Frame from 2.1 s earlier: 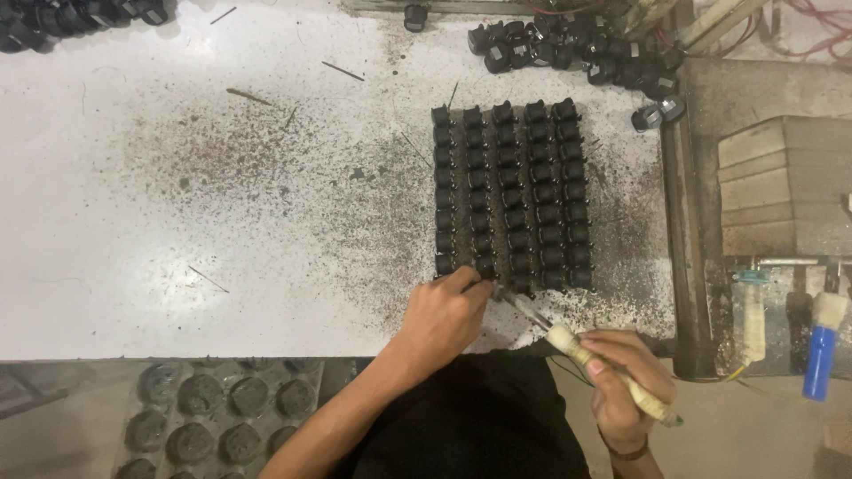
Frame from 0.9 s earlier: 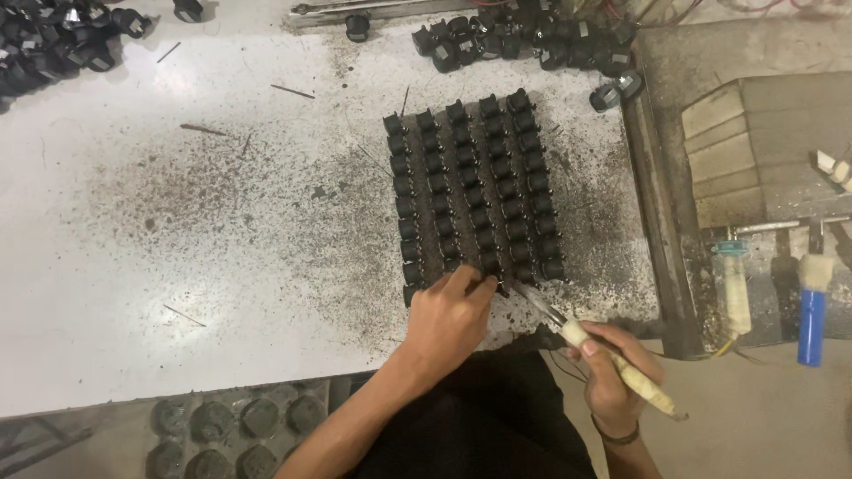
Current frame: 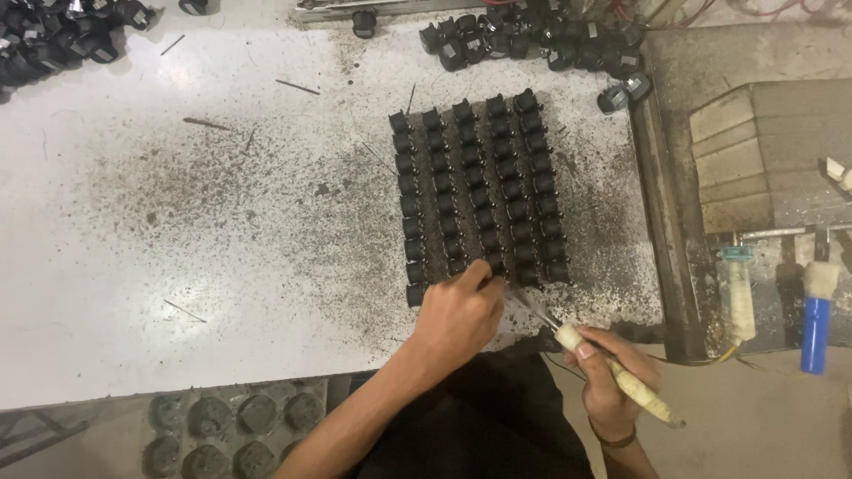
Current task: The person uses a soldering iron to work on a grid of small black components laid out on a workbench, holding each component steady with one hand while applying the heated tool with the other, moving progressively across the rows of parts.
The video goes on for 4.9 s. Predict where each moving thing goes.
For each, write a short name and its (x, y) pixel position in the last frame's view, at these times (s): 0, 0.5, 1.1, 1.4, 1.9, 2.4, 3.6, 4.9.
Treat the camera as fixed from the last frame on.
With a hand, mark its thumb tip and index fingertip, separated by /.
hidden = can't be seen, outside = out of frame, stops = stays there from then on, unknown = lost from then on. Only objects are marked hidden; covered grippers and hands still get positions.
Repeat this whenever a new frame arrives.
soldering iron with cream taped handle: (587, 353) (592, 354) (591, 354) (585, 356) (599, 318) (594, 312) (628, 294) (589, 286)
left hand: (496, 299)/(496, 292) (487, 298)/(501, 285) (491, 296)/(497, 287) (492, 295)/(499, 282) (478, 274)/(497, 244) (486, 278)/(494, 261) (478, 280)/(491, 262) (480, 250)/(490, 242)
right hand: (589, 343)/(584, 326) (591, 346)/(588, 331) (589, 344)/(593, 337) (585, 346)/(592, 339) (599, 311)/(601, 303) (598, 304)/(597, 298) (630, 291)/(630, 286) (591, 281)/(593, 274)

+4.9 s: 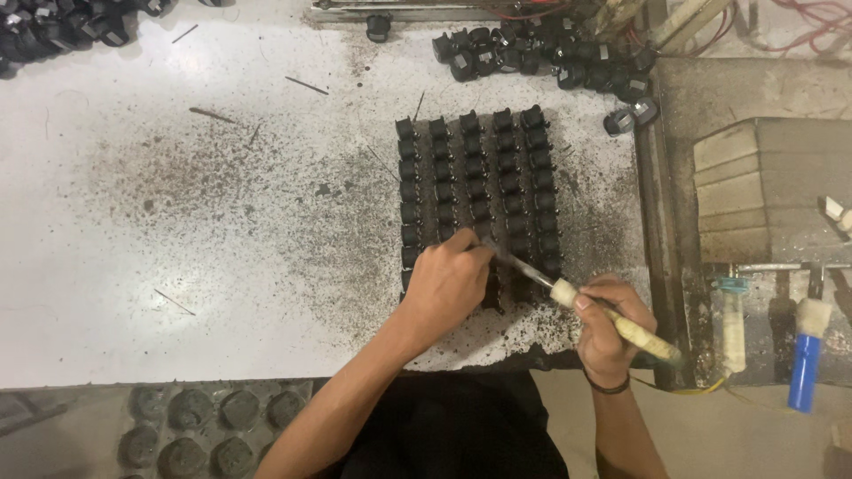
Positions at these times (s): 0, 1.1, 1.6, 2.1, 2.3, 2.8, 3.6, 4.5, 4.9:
soldering iron with cream taped handle: (584, 305) (585, 278) (580, 272) (580, 275) (579, 276) (606, 253) (579, 245) (575, 250) (583, 233)
left hand: (478, 262)/(489, 254) (467, 227)/(489, 199) (476, 239)/(480, 236) (475, 244)/(483, 239) (474, 239)/(487, 227) (484, 236)/(490, 226) (476, 218)/(484, 211) (477, 212)/(475, 211) (470, 163)/(487, 140)
right hand: (586, 300)/(590, 294) (584, 274)/(588, 266) (582, 266)/(583, 262) (587, 269)/(587, 266) (586, 267)/(584, 265) (608, 251)/(610, 244) (581, 240)/(581, 236) (575, 243)/(579, 238) (584, 231)/(588, 223)

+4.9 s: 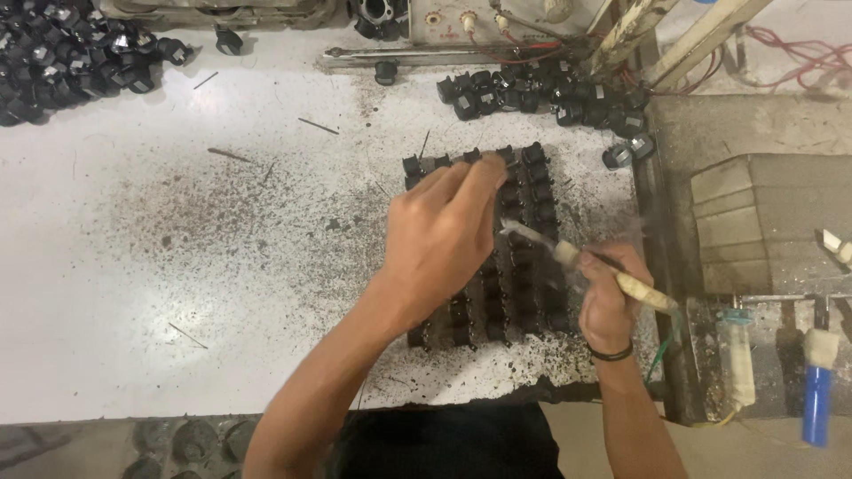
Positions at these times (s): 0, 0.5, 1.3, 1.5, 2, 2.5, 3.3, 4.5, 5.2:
soldering iron with cream taped handle: (586, 262) (577, 261) (581, 261) (575, 262) (576, 258) (574, 257) (576, 259) (561, 234) (567, 234)
left hand: (474, 199)/(490, 179) (475, 226)/(480, 225) (478, 225)/(484, 222) (478, 221)/(481, 219) (479, 223)/(480, 219) (474, 166)/(483, 159) (474, 230)/(483, 220) (475, 199)/(479, 199) (477, 200)/(480, 202)
right hand: (587, 260)/(590, 252) (578, 253)/(578, 250) (579, 254)/(579, 251) (577, 255)/(580, 252) (579, 250)/(581, 247) (578, 246)/(581, 245) (573, 251)/(575, 250) (563, 226)/(560, 227) (573, 229)/(571, 227)

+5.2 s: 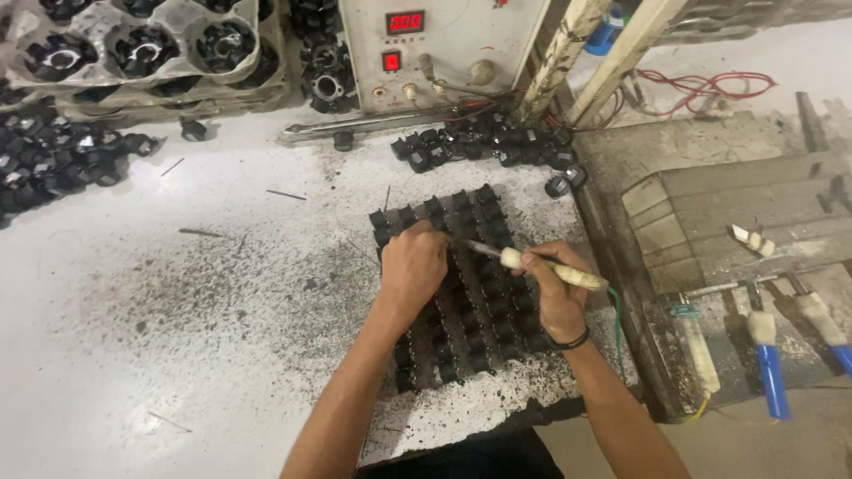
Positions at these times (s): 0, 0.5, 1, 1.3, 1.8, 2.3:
soldering iron with cream taped handle: (526, 262) (523, 264) (524, 237) (510, 243) (519, 244) (521, 244)
left hand: (440, 243)/(443, 244) (441, 242)/(442, 238) (411, 179)/(421, 159) (422, 231)/(430, 223) (433, 228)/(439, 225) (434, 231)/(438, 230)
right hand: (530, 257)/(528, 256) (524, 257)/(524, 256) (526, 231)/(521, 225) (512, 238)/(507, 233) (520, 238)/(516, 234) (525, 236)/(520, 233)

